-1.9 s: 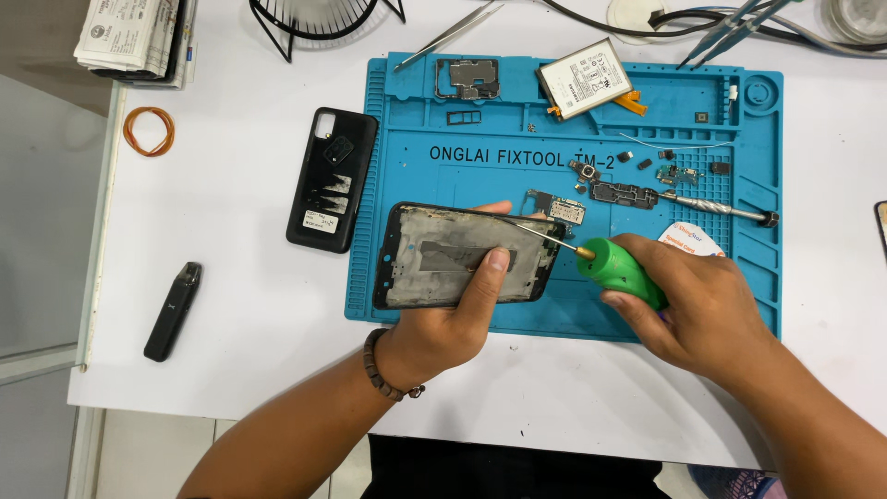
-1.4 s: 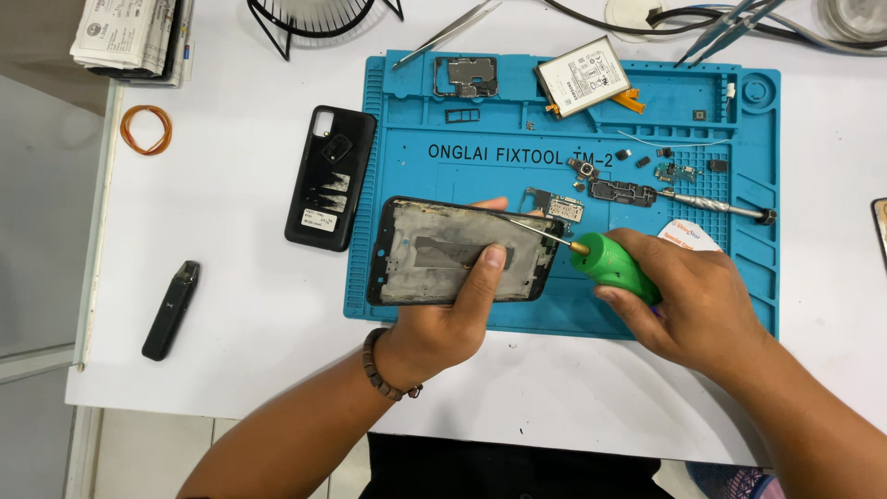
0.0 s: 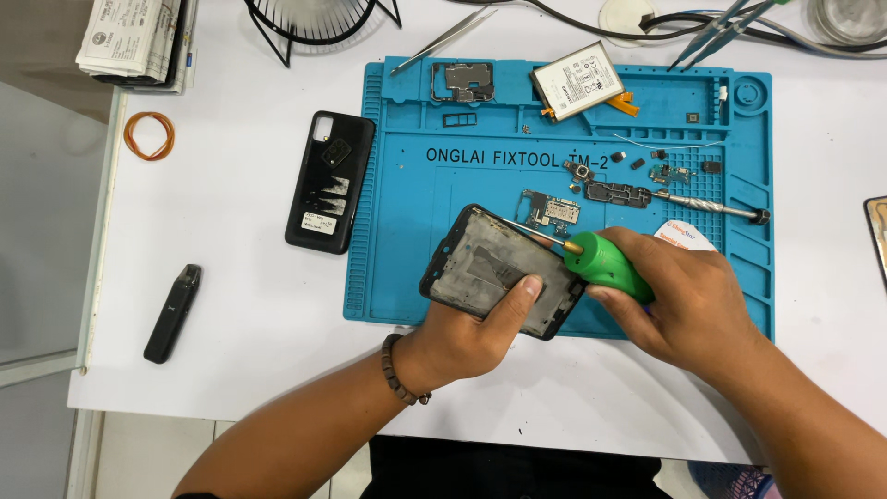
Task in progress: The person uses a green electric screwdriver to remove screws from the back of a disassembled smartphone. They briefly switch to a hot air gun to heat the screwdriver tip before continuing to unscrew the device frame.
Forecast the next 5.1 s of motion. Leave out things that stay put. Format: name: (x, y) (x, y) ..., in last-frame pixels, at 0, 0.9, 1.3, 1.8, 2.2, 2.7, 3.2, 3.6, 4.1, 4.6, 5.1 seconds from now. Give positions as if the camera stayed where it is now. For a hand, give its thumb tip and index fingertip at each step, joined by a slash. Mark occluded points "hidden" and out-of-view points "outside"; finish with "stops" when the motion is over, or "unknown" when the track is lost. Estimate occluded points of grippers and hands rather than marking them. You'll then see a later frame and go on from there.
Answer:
black and grey smartphone frame: (503, 273) (492, 275) (492, 275) (485, 275) (486, 277) (492, 278) (494, 279) (518, 247) (517, 251) (519, 257) (522, 258)
green electric screwdriver: (606, 265) (622, 236) (620, 237) (632, 234) (625, 236) (625, 236) (626, 235) (649, 244) (642, 247) (653, 244) (658, 243)
left hand: (533, 286)/(542, 278) (506, 291)/(496, 228) (493, 282)/(477, 229) (477, 251)/(503, 237) (485, 269)/(497, 244) (467, 267)/(503, 230) (485, 270)/(501, 241) (489, 240)/(493, 238) (476, 224)/(519, 220) (480, 230)/(545, 209) (494, 237)/(547, 226)
right hand: (598, 291)/(603, 239) (614, 250)/(633, 207) (614, 255)/(631, 211) (614, 254)/(640, 210) (612, 255)/(635, 210) (611, 256)/(632, 211) (613, 256)/(636, 209) (634, 268)/(643, 224) (630, 271)/(641, 220) (639, 264)/(661, 221) (644, 262)/(669, 217)

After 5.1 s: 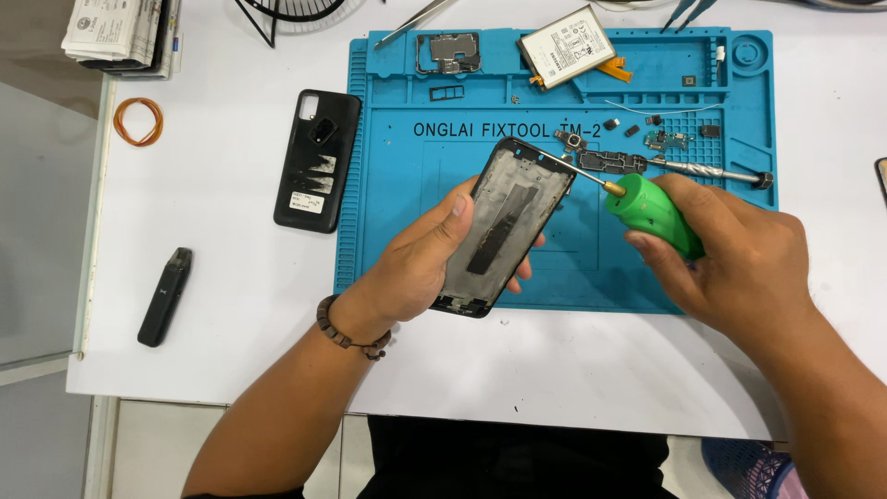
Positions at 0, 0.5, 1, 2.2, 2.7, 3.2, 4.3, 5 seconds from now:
black and grey smartphone frame: (500, 226) (495, 231) (489, 242) (470, 203) (474, 212) (475, 214) (331, 200) (377, 193)
green electric screwdriver: (649, 212) (651, 212) (656, 213) (636, 216) (662, 206) (717, 205) (571, 261) (588, 240)
left hand: (466, 200)/(528, 194) (470, 202)/(527, 199) (473, 207)/(524, 218) (413, 176)/(506, 179) (426, 181)/(507, 182) (421, 177)/(515, 189) (249, 234)/(335, 143) (299, 240)/(378, 137)
right hand: (635, 233)/(660, 185) (639, 235)/(662, 182) (640, 234)/(664, 182) (626, 241)/(637, 189) (646, 225)/(672, 170) (685, 225)/(713, 169) (566, 286)/(571, 239) (579, 289)/(571, 249)

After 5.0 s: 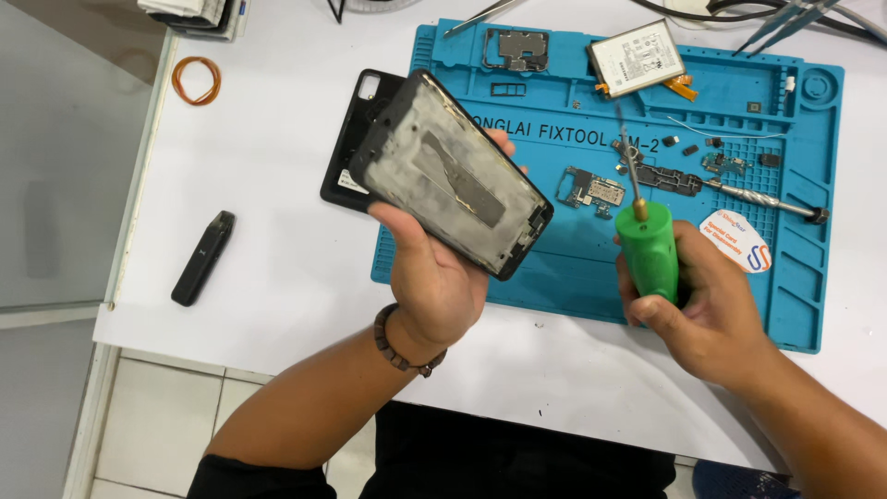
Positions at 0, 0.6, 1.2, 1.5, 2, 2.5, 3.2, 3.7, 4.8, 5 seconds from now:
black and grey smartphone frame: (453, 176) (577, 337) (510, 223) (473, 208) (493, 227) (500, 227) (504, 232) (509, 239) (520, 247) (522, 249)
green electric screwdriver: (649, 249) (734, 276) (656, 258) (608, 276) (604, 268) (602, 263) (602, 260) (604, 259) (604, 254) (605, 251)
left hand: (376, 213)/(457, 121) (552, 201)/(627, 223) (439, 186)/(546, 151) (386, 195)/(488, 128) (421, 249)/(495, 156) (427, 252)/(497, 156) (430, 244)/(508, 159) (430, 240)/(521, 162) (444, 242)/(536, 169) (443, 238)/(541, 173)
right hand: (636, 297)/(625, 257) (679, 318)/(684, 274) (645, 285)/(646, 239) (604, 303)/(606, 257) (601, 295)/(608, 255) (598, 291)/(608, 248) (597, 286)/(607, 243) (598, 287)/(609, 242) stops

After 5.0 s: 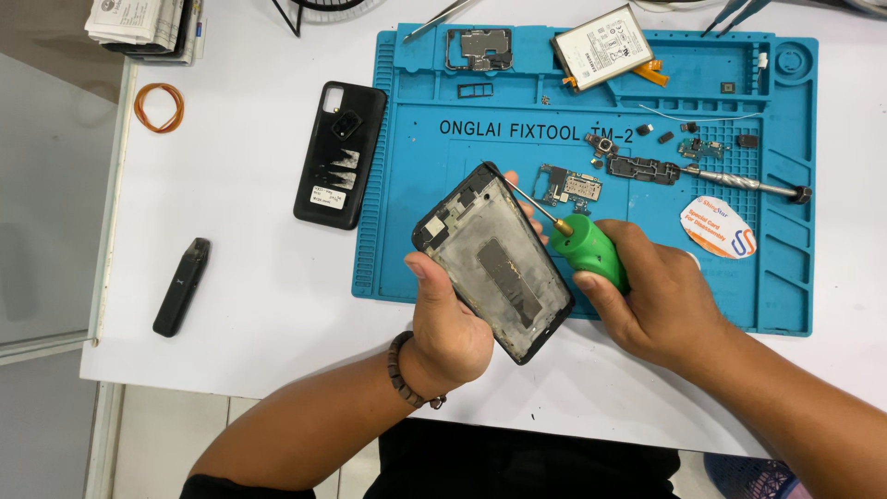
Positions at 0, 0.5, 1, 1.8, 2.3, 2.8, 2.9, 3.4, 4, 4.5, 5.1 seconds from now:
black and grey smartphone frame: (493, 262) (474, 253) (482, 252) (501, 257) (491, 263) (484, 262) (483, 264) (492, 270) stops
green electric screwdriver: (588, 249) (587, 268) (584, 269) (585, 264) (591, 265) (592, 266) (591, 266) (595, 256) (598, 252) (646, 238) (689, 237)
left hand: (409, 260)/(510, 180) (387, 285)/(472, 170) (415, 303)/(468, 180) (448, 305)/(487, 184) (415, 283)/(484, 188) (401, 276)/(495, 181) (402, 274)/(496, 179) (404, 258)/(515, 185) (405, 257)/(512, 182) (423, 194)/(548, 195) (459, 187)/(561, 216)
right hand: (584, 281)/(594, 234) (585, 296)/(585, 249) (580, 296)/(582, 254) (583, 293)/(586, 250) (586, 292)/(591, 247) (588, 293)/(589, 250) (587, 292)/(590, 249) (592, 285)/(596, 240) (595, 280)/(605, 235) (642, 262)/(653, 211) (678, 263)/(700, 209)

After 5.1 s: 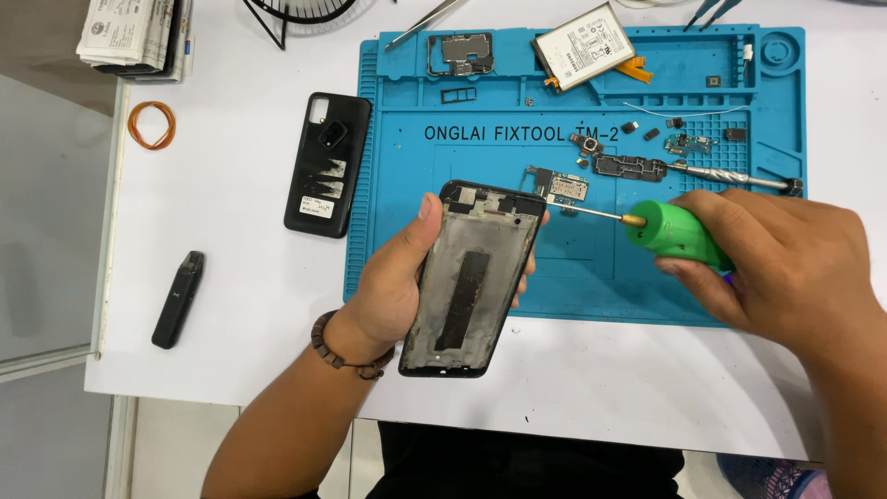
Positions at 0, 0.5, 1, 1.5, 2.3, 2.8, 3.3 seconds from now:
black and grey smartphone frame: (468, 280) (466, 283) (468, 286) (472, 289) (486, 303) (490, 310) (518, 324)
green electric screwdriver: (674, 236) (674, 239) (674, 240) (674, 247) (664, 246) (655, 247) (643, 236)
left hand: (431, 195)/(538, 220) (446, 194)/(542, 236) (450, 196)/(548, 240) (457, 201)/(548, 242) (481, 217)/(565, 259) (490, 223)/(570, 271) (529, 233)/(585, 305)
right hand: (663, 262)/(684, 207) (662, 266)/(687, 208) (663, 267)/(686, 210) (663, 278)/(684, 214) (651, 275)/(672, 219) (643, 275)/(662, 218) (611, 275)/(612, 252)

